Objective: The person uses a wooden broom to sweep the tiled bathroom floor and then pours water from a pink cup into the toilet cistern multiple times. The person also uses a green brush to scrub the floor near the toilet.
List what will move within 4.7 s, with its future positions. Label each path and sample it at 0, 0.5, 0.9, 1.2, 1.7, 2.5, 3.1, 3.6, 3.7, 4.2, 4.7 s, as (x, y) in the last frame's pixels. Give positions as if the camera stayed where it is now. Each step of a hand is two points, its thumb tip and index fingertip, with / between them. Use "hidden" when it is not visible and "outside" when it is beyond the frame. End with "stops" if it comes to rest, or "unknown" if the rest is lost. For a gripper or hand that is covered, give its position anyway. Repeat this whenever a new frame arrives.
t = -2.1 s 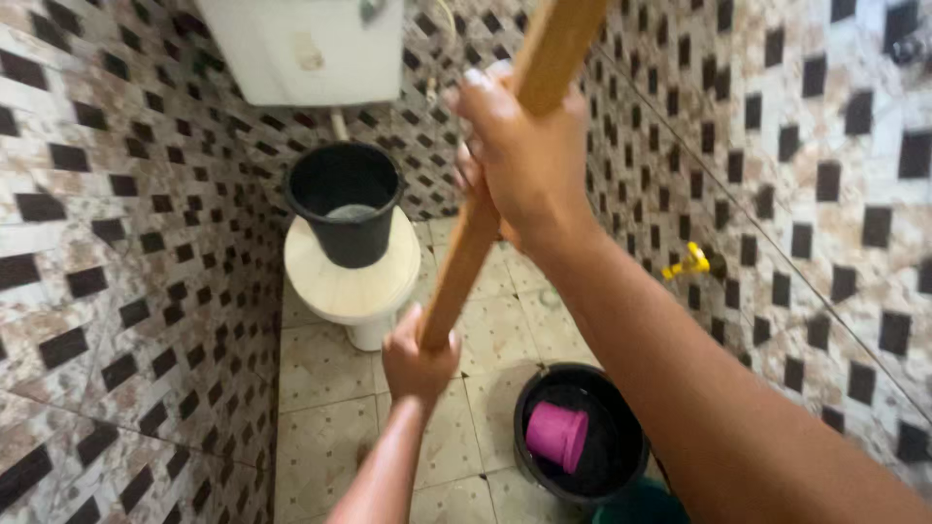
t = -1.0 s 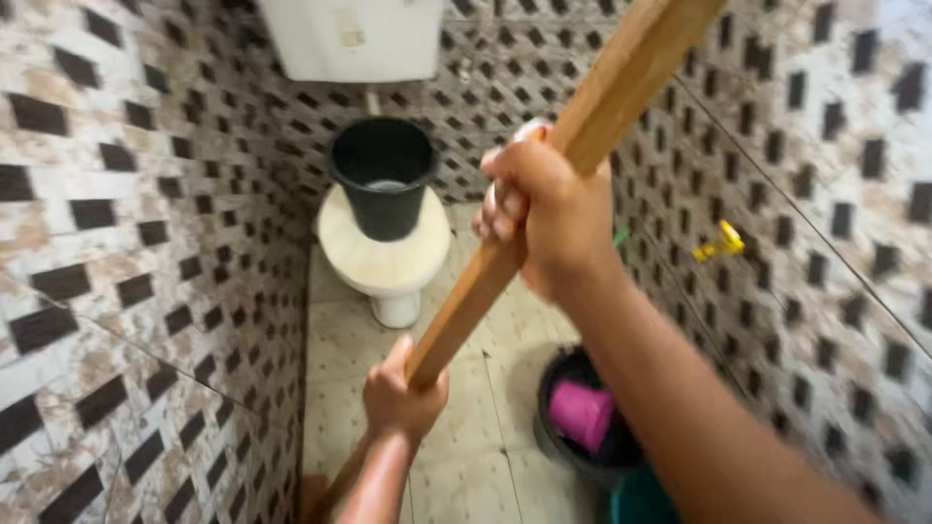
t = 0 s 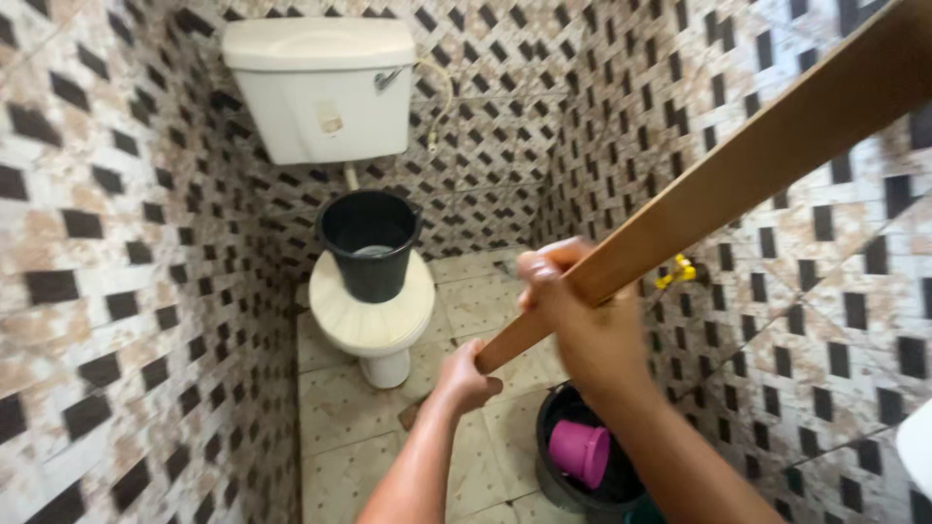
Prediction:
wooden long-handled broom: (517, 338) (596, 306) (615, 280) (603, 261) (552, 196) (549, 157) (615, 143) (566, 114) (561, 110) (514, 87) (523, 78)
left hand: (504, 380)/(496, 352) (571, 354)/(565, 342) (579, 348)/(571, 337) (568, 346)/(563, 335) (525, 271)/(522, 259) (527, 235)/(522, 229) (583, 212)/(584, 206) (543, 183)/(543, 175) (538, 179)/(536, 174) (495, 157)/(494, 154) (504, 137)/(502, 133)
right hand: (528, 263)/(531, 272) (651, 162)/(667, 191) (689, 133)/(696, 146) (661, 112)/(671, 133) (585, 66)/(588, 78) (567, 47)/(568, 52) (647, 37)/(653, 46) (596, 11)/(599, 16) (587, 5)/(590, 12) outside outside/(545, 2)

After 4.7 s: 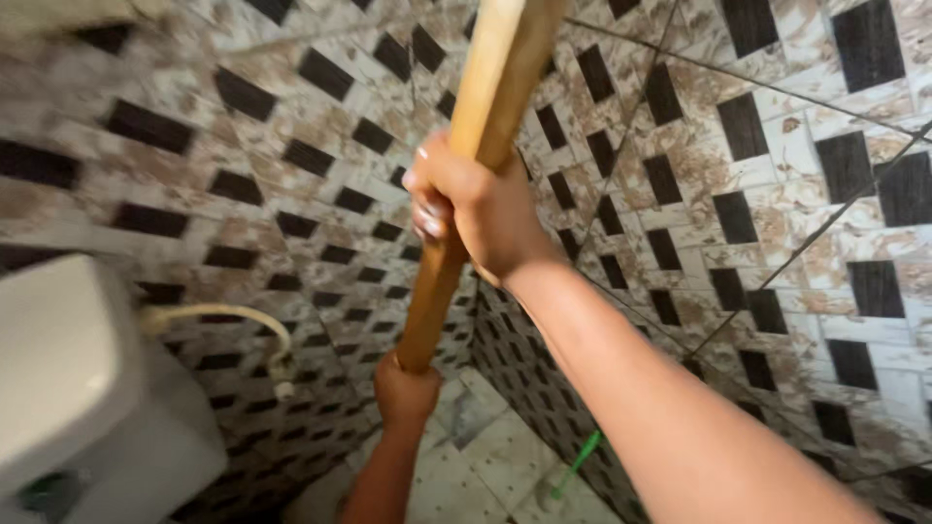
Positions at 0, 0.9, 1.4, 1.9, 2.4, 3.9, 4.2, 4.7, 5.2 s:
wooden long-handled broom: (431, 303) (438, 308) (476, 277) (462, 270) (391, 317) (341, 392) (311, 445) (377, 371) (381, 341)
left hand: (427, 367)/(420, 354) (433, 394)/(427, 373) (460, 350)/(455, 329) (457, 350)/(450, 342) (424, 391)/(398, 395) (392, 438)/(370, 443) (371, 474)/(354, 489) (453, 378)/(438, 388) (421, 407)/(398, 390)
right hand: (410, 170)/(432, 189) (428, 173)/(462, 189) (487, 140)/(508, 160) (473, 128)/(490, 147) (374, 167)/(354, 161) (200, 208)/(214, 206) (130, 326)/(153, 310) (104, 247)/(123, 188) (283, 220)/(307, 203)

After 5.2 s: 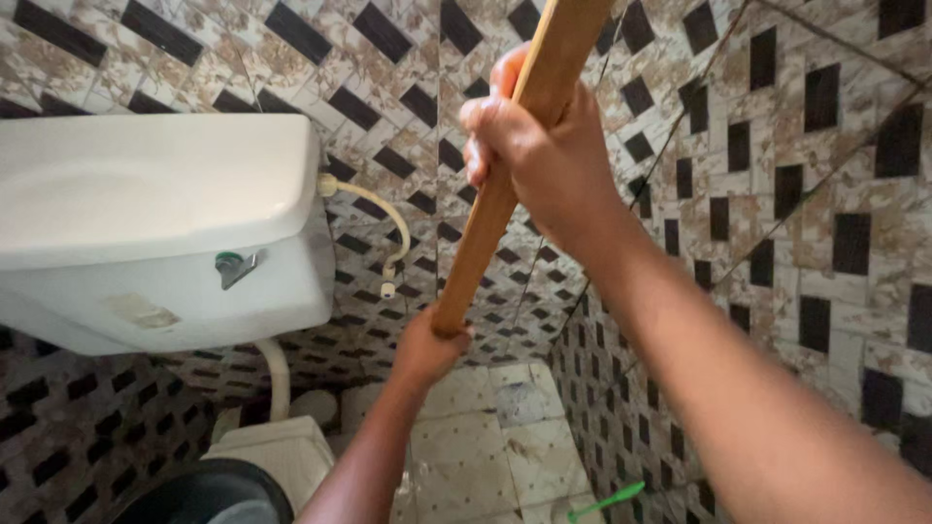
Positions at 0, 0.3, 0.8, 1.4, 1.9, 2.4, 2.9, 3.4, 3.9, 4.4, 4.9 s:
wooden long-handled broom: (475, 255) (498, 248) (572, 235) (633, 224) (602, 209) (620, 196) (627, 208) (693, 228) (804, 288) (786, 284) (794, 285)
left hand: (471, 334)/(459, 312) (472, 330)/(468, 313) (515, 328)/(521, 316) (568, 303)/(577, 294) (554, 291)/(559, 285) (575, 271)/(581, 263) (553, 280)/(567, 262) (617, 292)/(634, 282) (696, 368)/(716, 367) (717, 368)/(707, 352) (707, 361)/(701, 353)
right hand: (471, 110)/(493, 105) (511, 107)/(533, 101) (669, 50)/(675, 73) (734, 48)/(741, 74) (682, 35)/(684, 67) (683, 42)/(691, 77) (740, 68)/(740, 99) (828, 97)/(825, 117) outside outside outside

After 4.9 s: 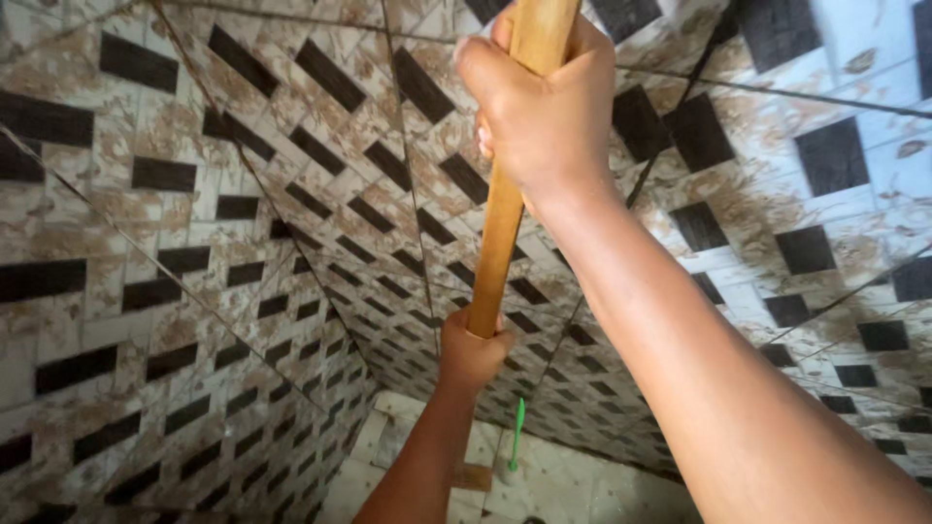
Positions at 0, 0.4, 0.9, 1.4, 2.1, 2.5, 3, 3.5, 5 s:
wooden long-handled broom: (495, 255) (492, 268) (508, 259) (498, 289) (508, 313) (503, 332) (433, 343) (450, 287) (448, 394)
left hand: (508, 332)/(498, 331) (504, 325)/(492, 322) (513, 322)/(503, 321) (505, 346)/(495, 341) (516, 373)/(508, 365) (529, 423)/(517, 406) (517, 412)/(492, 405) (501, 319)/(482, 301) (479, 478)/(476, 467)
right hand: (469, 49)/(494, 69) (488, 88)/(506, 102) (485, 102)/(521, 132) (488, 129)/(497, 157) (542, 200)/(554, 221) (768, 364)/(737, 314) (512, 420)/(490, 343) (460, 257)/(464, 208) (537, 378)/(547, 391)

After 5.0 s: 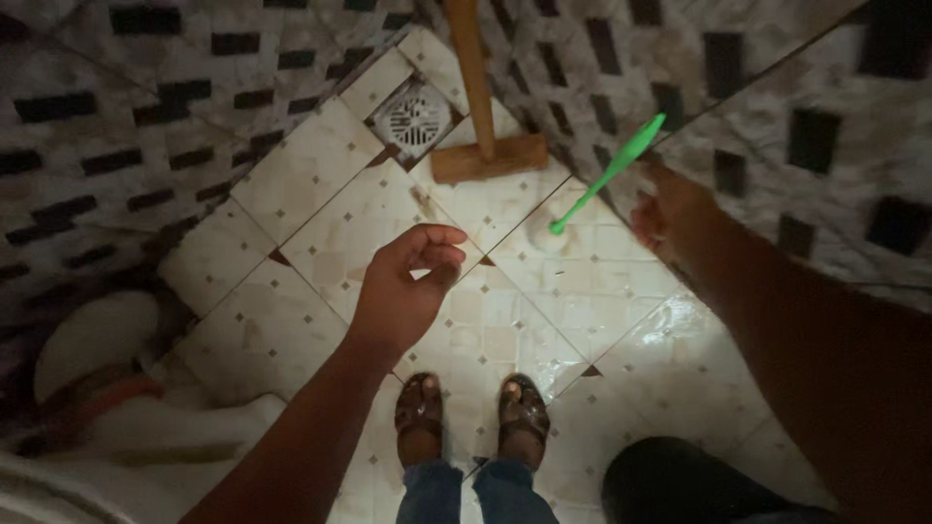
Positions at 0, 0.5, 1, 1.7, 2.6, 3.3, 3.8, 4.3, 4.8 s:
green toilet brush: (606, 176) (606, 176) (615, 186) (451, 272) outside outside outside outside outside
left hand: (455, 263)/(459, 242) (474, 277)/(476, 261) (475, 287)/(479, 267) (181, 493)/(180, 446) outside outside outside outside outside
right hand: (641, 163)/(641, 194) (610, 189)/(612, 196) (596, 168)/(591, 189) (402, 283)/(414, 275) outside outside outside outside outside

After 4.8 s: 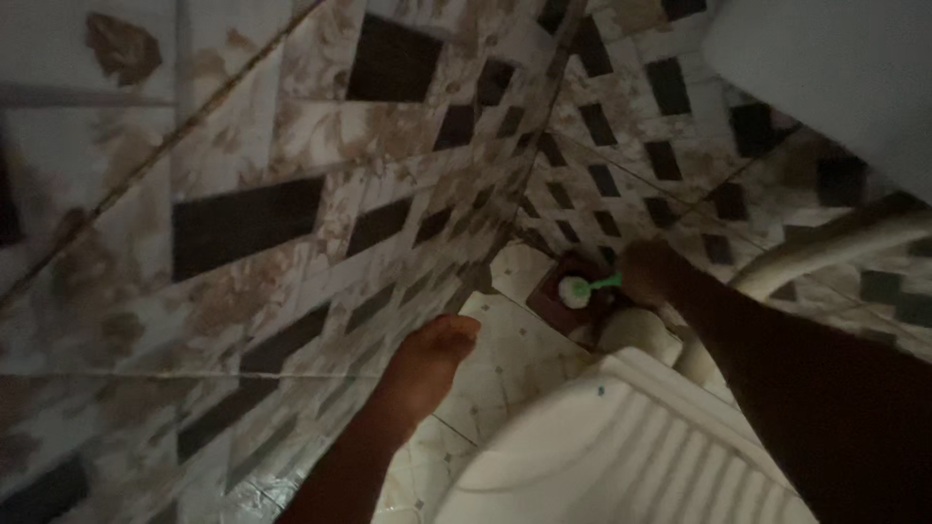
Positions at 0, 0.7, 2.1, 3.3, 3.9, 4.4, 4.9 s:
green toilet brush: (600, 284) (587, 309) outside hidden hidden hidden hidden
left hand: (471, 337)/(481, 336) (469, 381)/(477, 376) outside outside outside outside outside
right hand: (625, 278)/(633, 269) (599, 306)/(608, 292) outside outside outside outside outside

